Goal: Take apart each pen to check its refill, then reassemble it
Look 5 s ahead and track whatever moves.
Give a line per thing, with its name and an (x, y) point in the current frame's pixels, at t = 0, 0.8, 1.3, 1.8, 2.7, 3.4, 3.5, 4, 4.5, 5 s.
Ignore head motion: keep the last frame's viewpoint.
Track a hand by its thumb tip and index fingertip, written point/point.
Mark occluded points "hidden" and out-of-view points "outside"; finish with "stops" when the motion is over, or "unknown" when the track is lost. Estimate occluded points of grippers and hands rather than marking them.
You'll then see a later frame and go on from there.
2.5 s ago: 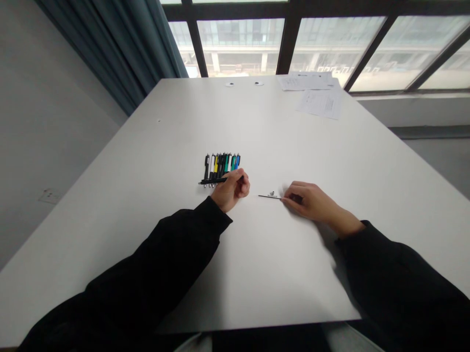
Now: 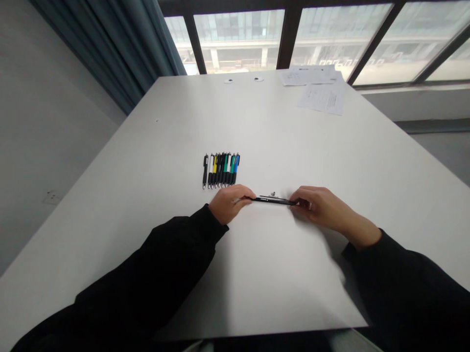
black pen: (274, 200) (273, 199) (271, 198) (273, 199) (273, 199) (272, 199) (272, 199) (272, 198) (273, 197) (274, 216)
left hand: (254, 201)/(257, 201) (248, 196)/(255, 197) (250, 198)/(253, 196) (251, 199)/(253, 199) (250, 200)/(249, 200) (242, 201)/(238, 205) (244, 201)/(239, 205) (250, 199)/(252, 194) (255, 202)/(254, 199) (278, 228)/(278, 218)

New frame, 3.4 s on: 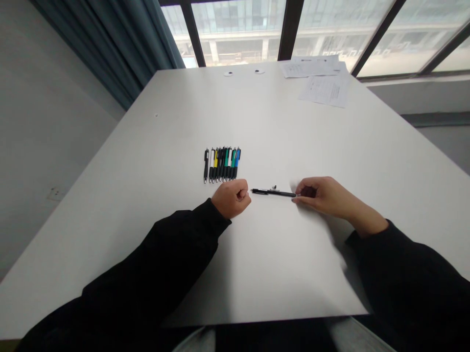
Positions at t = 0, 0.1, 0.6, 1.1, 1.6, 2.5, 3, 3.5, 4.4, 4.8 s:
black pen: (274, 193) (274, 192) (274, 192) (275, 191) (276, 209) (265, 211) (260, 209) (266, 226) stops
thin pen refill: hidden hidden hidden (274, 190) (274, 190) (280, 186) (290, 188) (303, 191) hidden hidden
left hand: (244, 195)/(239, 198) (245, 195)/(241, 198) (252, 192)/(253, 188) (256, 195)/(256, 193) (280, 220)/(280, 211) (272, 203)/(273, 211) (267, 193)/(269, 209) (275, 211)/(274, 230) (280, 211)/(279, 228) (280, 210)/(279, 227)
right hand: (294, 199)/(299, 198) (294, 199)/(299, 198) (295, 199)/(296, 197) (295, 195)/(299, 194) (289, 204)/(292, 204) (290, 195)/(293, 197) (307, 190)/(307, 187) (316, 174)/(317, 183) (289, 209)/(287, 202) (290, 203)/(292, 207)

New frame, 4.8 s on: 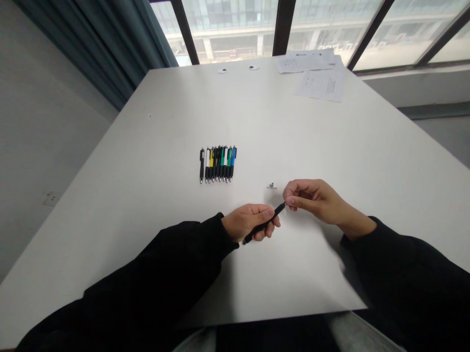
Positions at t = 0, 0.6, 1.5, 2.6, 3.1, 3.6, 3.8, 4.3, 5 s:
black pen: (264, 223) (264, 219) (262, 209) (259, 214) stops
small pen spring: (271, 188) (271, 188) (275, 187) (283, 188) (283, 189) (283, 197) (282, 196) hidden hidden
left hand: (277, 208)/(277, 225) (275, 205)/(279, 211) (271, 198)/(270, 203) (272, 200)/(271, 210) (273, 202)/(271, 211) (274, 204)/(270, 211) (274, 203)/(270, 211) (274, 205)/(270, 212) (272, 204)/(267, 203)
right hand: (286, 201)/(289, 205) (284, 194)/(287, 201) (279, 191)/(279, 189) (288, 186)/(289, 187) (285, 189)/(287, 191) (281, 203)/(279, 198) (283, 202)/(279, 194) (282, 204)/(278, 200) (281, 188)/(279, 187)

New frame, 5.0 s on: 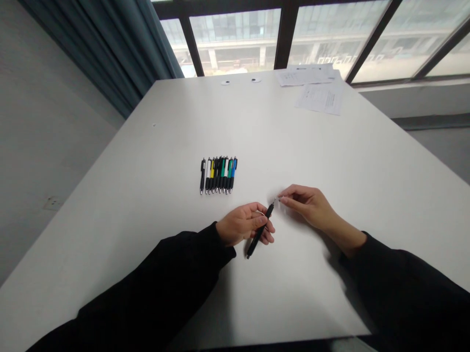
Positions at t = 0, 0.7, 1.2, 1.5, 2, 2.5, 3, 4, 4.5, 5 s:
black pen: (260, 230) (261, 231) (261, 233) (260, 237) (260, 237) (260, 239) (261, 242) (258, 215) (259, 213) (256, 210)
silver pen tip cone: (278, 198) (281, 204) (279, 209) (281, 214) hidden hidden hidden hidden hidden hidden
left hand: (271, 219)/(267, 216) (274, 224)/(268, 220) (273, 225)/(269, 223) (273, 229)/(269, 227) (276, 231)/(270, 229) (278, 235)/(271, 229) (279, 244)/(271, 229) (262, 204)/(260, 204) (265, 205)/(264, 206) (257, 198)/(259, 199)
right hand: (281, 201)/(278, 200) (283, 206)/(278, 204) (280, 214)/(275, 213) (281, 220)/(280, 219) (280, 217)/(285, 225) (278, 221)/(295, 230) (275, 221)/(298, 228) (267, 249)/(259, 243) (266, 248)/(260, 244) (269, 243)/(263, 236)

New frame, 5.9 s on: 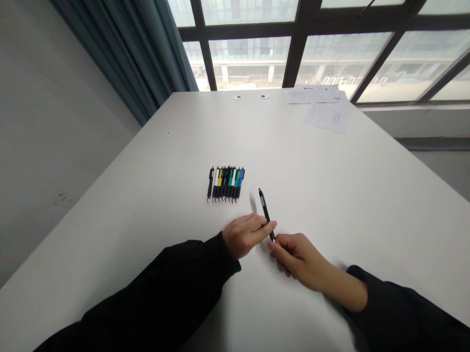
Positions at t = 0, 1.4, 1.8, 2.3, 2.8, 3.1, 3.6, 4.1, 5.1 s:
black pen: (267, 215) (313, 186) stops
blue pen: (240, 184) (240, 184) (246, 186) (275, 214) (276, 205) (278, 201) (277, 201) (277, 203) (274, 209)
left hand: (269, 233)/(277, 227) (242, 200)/(238, 194) (244, 200)/(245, 200) (256, 217)/(258, 219) (255, 210)/(248, 207) (253, 207)/(249, 201) (252, 204)/(250, 199) (249, 202)/(247, 204) (245, 201)/(242, 216)
right hand: (268, 245)/(277, 263) (313, 202)/(320, 214) (303, 201)/(317, 215) (294, 216)/(289, 211) (300, 208)/(299, 204) (306, 206)/(302, 203) (306, 207)/(302, 206) (305, 205)/(301, 202) (302, 206)/(307, 225)

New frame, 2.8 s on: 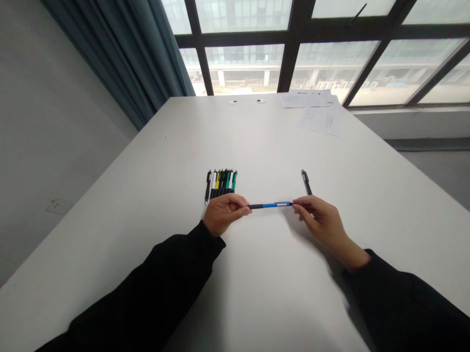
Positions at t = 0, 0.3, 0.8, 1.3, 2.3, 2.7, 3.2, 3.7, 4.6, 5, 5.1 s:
blue pen: (270, 205) (272, 202) (271, 202) (272, 203) (268, 210) (269, 208) (270, 205) (271, 205) (273, 232) (248, 227) (247, 229)
left hand: (250, 211)/(244, 208) (249, 208)/(245, 202) (248, 205)/(245, 200) (244, 203)/(243, 206) (241, 202)/(238, 218) (243, 203)/(241, 214) (247, 205)/(245, 204) (246, 207)/(246, 210) (290, 255)/(280, 243) (276, 227)/(264, 225) (275, 227)/(262, 227)
right hand: (294, 208)/(293, 205) (299, 206)/(296, 203) (300, 207)/(296, 206) (299, 205)/(296, 202) (296, 206)/(301, 224) (295, 205)/(301, 220) (296, 205)/(296, 209) (296, 205)/(295, 204) (283, 200)/(278, 210) (269, 208)/(274, 227) (269, 208)/(276, 229)

